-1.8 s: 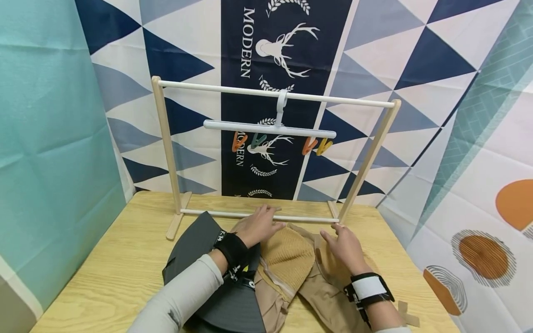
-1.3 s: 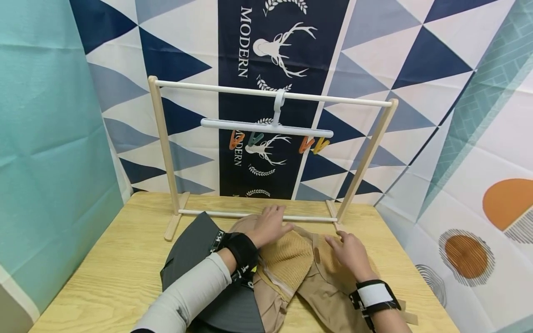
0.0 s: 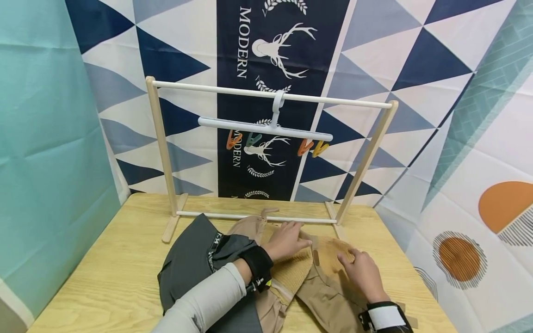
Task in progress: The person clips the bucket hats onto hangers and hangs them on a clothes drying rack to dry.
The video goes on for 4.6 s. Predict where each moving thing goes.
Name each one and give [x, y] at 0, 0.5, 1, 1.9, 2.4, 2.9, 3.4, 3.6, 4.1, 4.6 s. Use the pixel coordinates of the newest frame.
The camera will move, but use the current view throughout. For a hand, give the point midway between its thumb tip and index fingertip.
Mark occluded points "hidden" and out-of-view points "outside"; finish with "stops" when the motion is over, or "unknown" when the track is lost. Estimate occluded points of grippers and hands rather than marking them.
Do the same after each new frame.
left hand: [316, 232] [322, 240] [325, 244] [326, 251] stops
right hand: [353, 254] [359, 261] [363, 269] [361, 276] [379, 277] [382, 286] [383, 287] [383, 288] [381, 283] [383, 269]

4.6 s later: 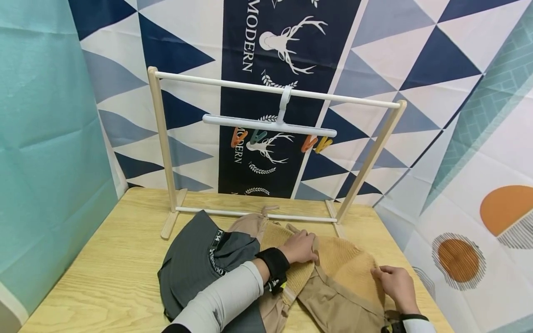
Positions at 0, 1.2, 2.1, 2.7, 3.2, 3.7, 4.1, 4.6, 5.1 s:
tan bucket hat with knit crown: [341, 287] [344, 280] [345, 268] [348, 263] [346, 260] [347, 252] [346, 247] [344, 242] [336, 240]
left hand: [326, 249] [325, 239] [326, 229] [325, 222] [324, 217] [329, 206] [335, 198] [341, 189] [341, 186]
right hand: [384, 269] [383, 250] [381, 238] [377, 230] [372, 226] [372, 220] [372, 214] [374, 207] [364, 205]

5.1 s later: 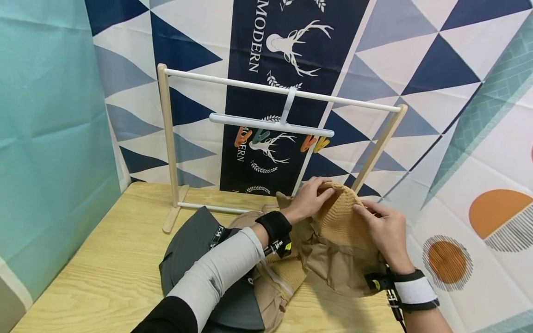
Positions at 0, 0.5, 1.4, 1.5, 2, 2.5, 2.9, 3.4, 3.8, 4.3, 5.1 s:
tan bucket hat with knit crown: [336, 237] [325, 234] [324, 235] [324, 236] [323, 235] [322, 233] [320, 231] [317, 229] [317, 227] [312, 222] [310, 215]
left hand: [342, 185] [332, 184] [328, 185] [327, 186] [327, 187] [326, 186] [323, 184] [321, 181] [318, 182] [318, 176] [313, 171]
right hand: [363, 204] [356, 205] [353, 212] [352, 213] [351, 209] [348, 196] [344, 185] [340, 173] [349, 161] [344, 155] [337, 145]

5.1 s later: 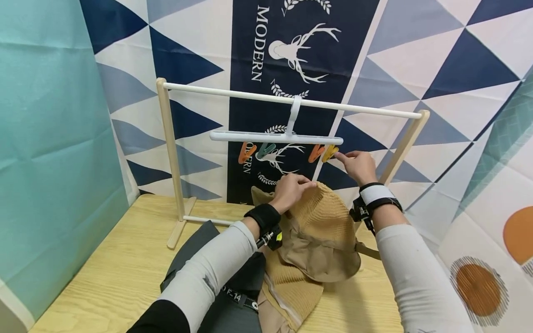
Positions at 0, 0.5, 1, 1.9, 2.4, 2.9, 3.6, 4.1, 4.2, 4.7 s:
right hand: [349, 155] [343, 147] [342, 148] [343, 156] [345, 161] [346, 166] [345, 172] stops

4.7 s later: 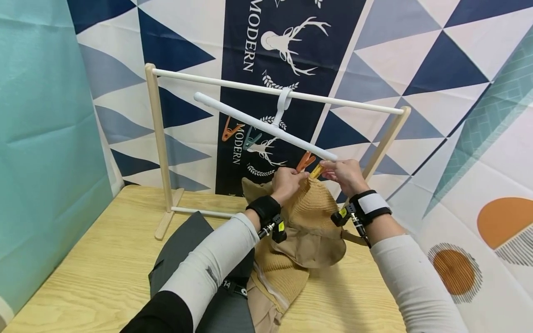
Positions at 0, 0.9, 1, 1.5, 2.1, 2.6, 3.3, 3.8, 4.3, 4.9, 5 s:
tan bucket hat with knit crown: [309, 224] [309, 224] [309, 225] [308, 224] [307, 223] [307, 224] [303, 223] [298, 221] stops
left hand: [316, 176] [315, 176] [315, 176] [311, 175] [306, 175] [305, 178] [303, 181] [295, 187] [292, 188] [287, 193] [286, 194]
right hand: [331, 162] [331, 164] [331, 164] [331, 164] [331, 166] [331, 168] [328, 169] [328, 174] [322, 188] [311, 198] [311, 199]

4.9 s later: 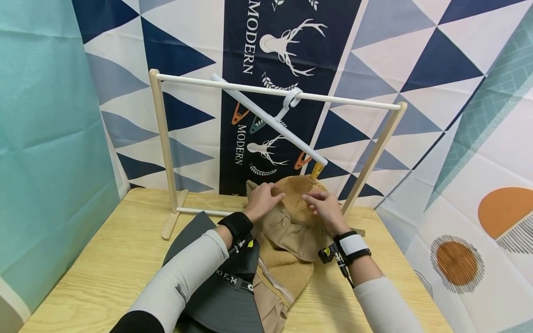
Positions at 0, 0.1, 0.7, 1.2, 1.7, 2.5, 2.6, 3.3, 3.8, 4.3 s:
left hand: [290, 191] [289, 192] [285, 197] [282, 204] [277, 210] [276, 226] [275, 228] [273, 236] [273, 246] [273, 248]
right hand: [314, 195] [313, 196] [310, 208] [311, 214] [312, 226] [311, 255] [312, 258] [320, 269] [315, 274] [313, 276]

